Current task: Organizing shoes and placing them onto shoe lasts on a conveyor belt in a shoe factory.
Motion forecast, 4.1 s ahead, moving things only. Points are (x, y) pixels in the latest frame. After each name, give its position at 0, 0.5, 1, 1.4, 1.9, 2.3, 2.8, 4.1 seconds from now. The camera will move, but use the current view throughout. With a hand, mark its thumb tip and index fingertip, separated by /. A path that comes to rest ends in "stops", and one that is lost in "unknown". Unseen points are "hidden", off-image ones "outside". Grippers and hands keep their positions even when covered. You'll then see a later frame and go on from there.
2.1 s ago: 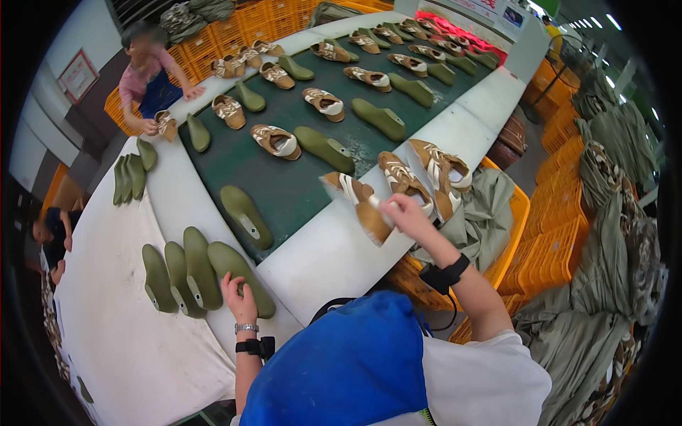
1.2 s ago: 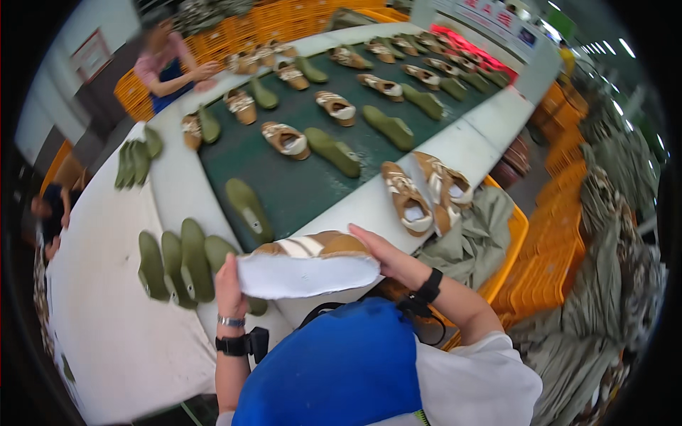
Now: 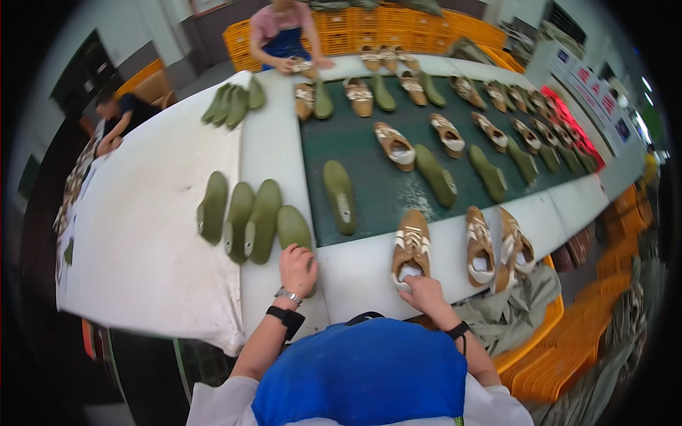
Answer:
brown and white sneaker upper: (411, 248) (379, 243) (307, 168) (314, 152) (337, 162) stops
gray-green cloth sack: (514, 309) (514, 309) (514, 309) (514, 309) (514, 309) (511, 308) (513, 313) (554, 312)
left hand: (310, 262)/(309, 258) (306, 263)/(306, 260) (312, 266)/(311, 261) (311, 266)/(310, 261) (309, 263)/(310, 259) (335, 295)/(337, 284) (427, 332)/(432, 322) (417, 352)/(419, 340)
right hand: (401, 293)/(407, 284) (381, 276)/(378, 261) (308, 183)/(311, 180) (328, 188)/(319, 175) (518, 313)/(513, 312) (486, 308)/(487, 296) (492, 365)/(491, 363) (510, 327)/(506, 322)

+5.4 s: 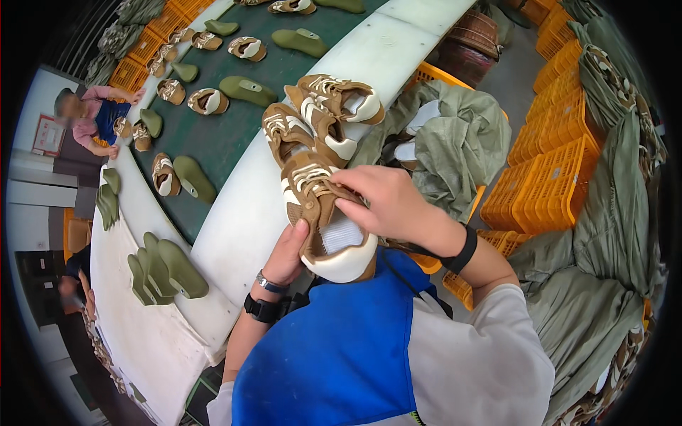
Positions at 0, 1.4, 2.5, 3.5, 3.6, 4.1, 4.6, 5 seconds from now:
brown and white sneaker upper: (325, 218) (245, 234) (200, 246) (206, 243) stops
brown and white sneaker upper: (321, 125) (321, 125) (321, 125) (315, 115) (310, 120) (267, 177) stops
brown and white sneaker upper: (343, 98) (343, 98) (343, 98) (343, 98) (343, 98) (343, 98) (325, 115) (317, 124)
gray-green cloth sack: (453, 144) (420, 158) (410, 160) stops
left hand: (300, 218)/(322, 207) (226, 243)/(251, 223) (192, 276)/(183, 264) (193, 271)/(190, 266) stops
right hand: (346, 202)/(338, 176) (406, 219)/(405, 208) (250, 265)/(239, 253) (325, 138)/(327, 117) (310, 153)/(306, 137) (285, 153)/(272, 147) (339, 146)/(340, 145) (383, 137)/(384, 138)

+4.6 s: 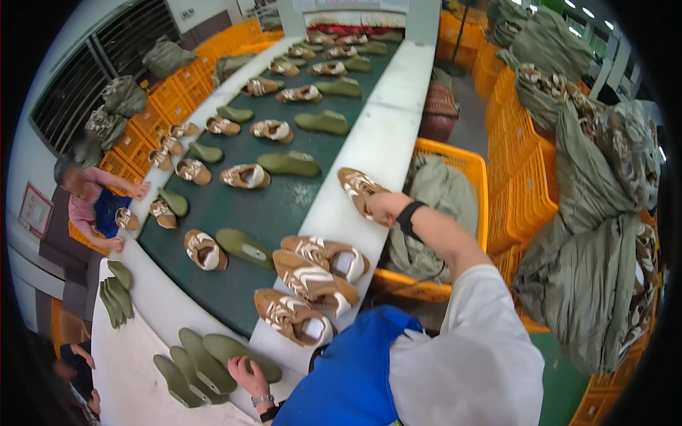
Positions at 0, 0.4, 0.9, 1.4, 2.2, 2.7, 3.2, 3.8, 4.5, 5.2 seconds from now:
brown and white sneaker upper: (364, 193) (356, 206) stops
gray-green cloth sack: (435, 208) (435, 208) (433, 222) (433, 220) (436, 228) stops
left hand: (251, 364)/(247, 360) (250, 366)/(246, 362) (249, 366)/(246, 361) (254, 363)/(247, 359) (249, 363)/(244, 359) (245, 360)/(240, 354) (407, 324)/(409, 302) (436, 407)/(407, 404) (413, 389)/(408, 387) (437, 396)/(435, 397)
right hand: (381, 216)/(379, 216) (408, 203)/(407, 204) (422, 288)/(422, 285) (416, 290)/(418, 284) (428, 137)/(428, 137) (451, 15)/(444, 15) outside outside (444, 208)/(447, 211) unknown

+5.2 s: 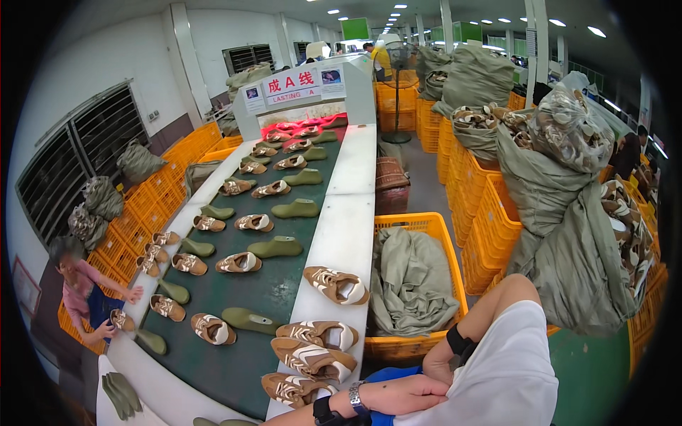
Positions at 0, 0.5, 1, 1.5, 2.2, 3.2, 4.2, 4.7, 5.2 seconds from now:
left hand: (444, 403)/(445, 406) (440, 407)/(457, 403) (433, 401)/(448, 388) (427, 399)/(443, 386) (424, 379)/(434, 377) (432, 419)/(418, 419) (435, 415)/(437, 413) (433, 420)/(432, 416) (428, 415)/(416, 421)

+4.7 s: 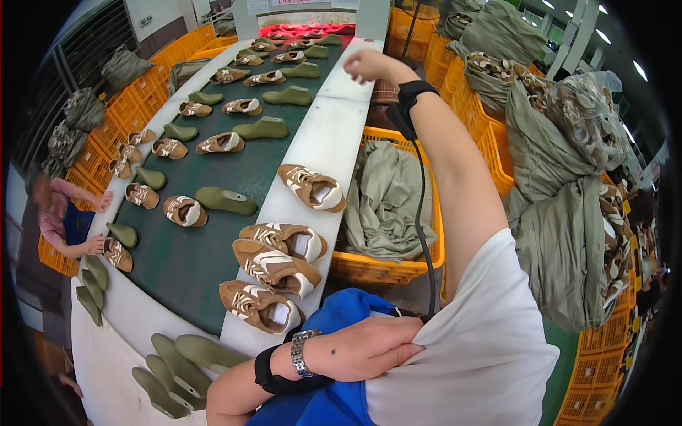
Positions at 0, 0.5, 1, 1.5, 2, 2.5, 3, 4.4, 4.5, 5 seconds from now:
brown and white sneaker upper: (260, 307) (260, 307) (260, 307) (260, 307) (260, 307) (260, 307) (260, 307) (256, 292) (233, 291) (160, 247)
green shoe last: (210, 353) (210, 353) (210, 353) (210, 353) (210, 353) (210, 353) (151, 335) (201, 230) stops
left hand: (421, 351)/(419, 346) (414, 343)/(396, 350) (417, 315)/(396, 323) (410, 288)/(401, 296) (383, 312)/(366, 328) (369, 383)/(346, 378) (318, 385)/(323, 380) (331, 403)/(329, 399) (323, 399)/(322, 395) (274, 366)/(289, 369)
right hand: (347, 70)/(346, 73) (353, 97)/(355, 99) (372, 249)/(371, 249) (286, 209)/(279, 208) (282, 341)/(268, 338) (255, 368)/(230, 360) (178, 292)/(180, 293) (284, 322)/(277, 311) (245, 314)/(236, 301) (181, 287)/(173, 281)

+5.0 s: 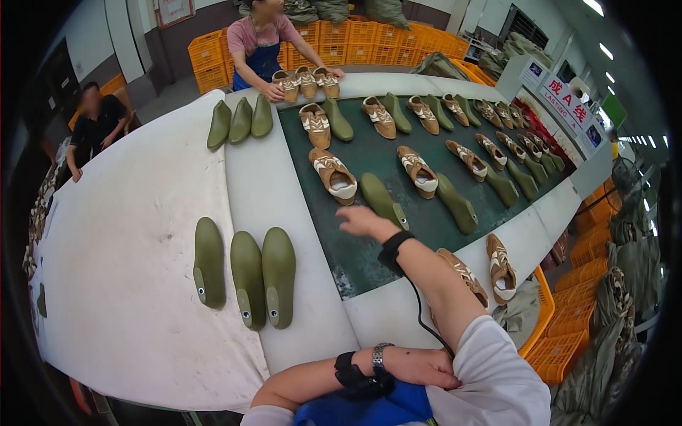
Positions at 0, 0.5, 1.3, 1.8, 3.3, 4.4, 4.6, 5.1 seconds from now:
green shoe last: (278, 276) (278, 276) (325, 269) (327, 269) (323, 272) (335, 247) (338, 246) (341, 253)
left hand: (455, 386)/(441, 391) (454, 425)/(438, 420) outside outside outside outside outside outside
right hand: (343, 228)/(338, 215) (295, 310)/(283, 289) (334, 294)/(332, 290) (332, 308)/(318, 289) (331, 309)/(316, 293) (345, 280)/(340, 267) (348, 281)/(340, 264) (438, 292)/(443, 273)

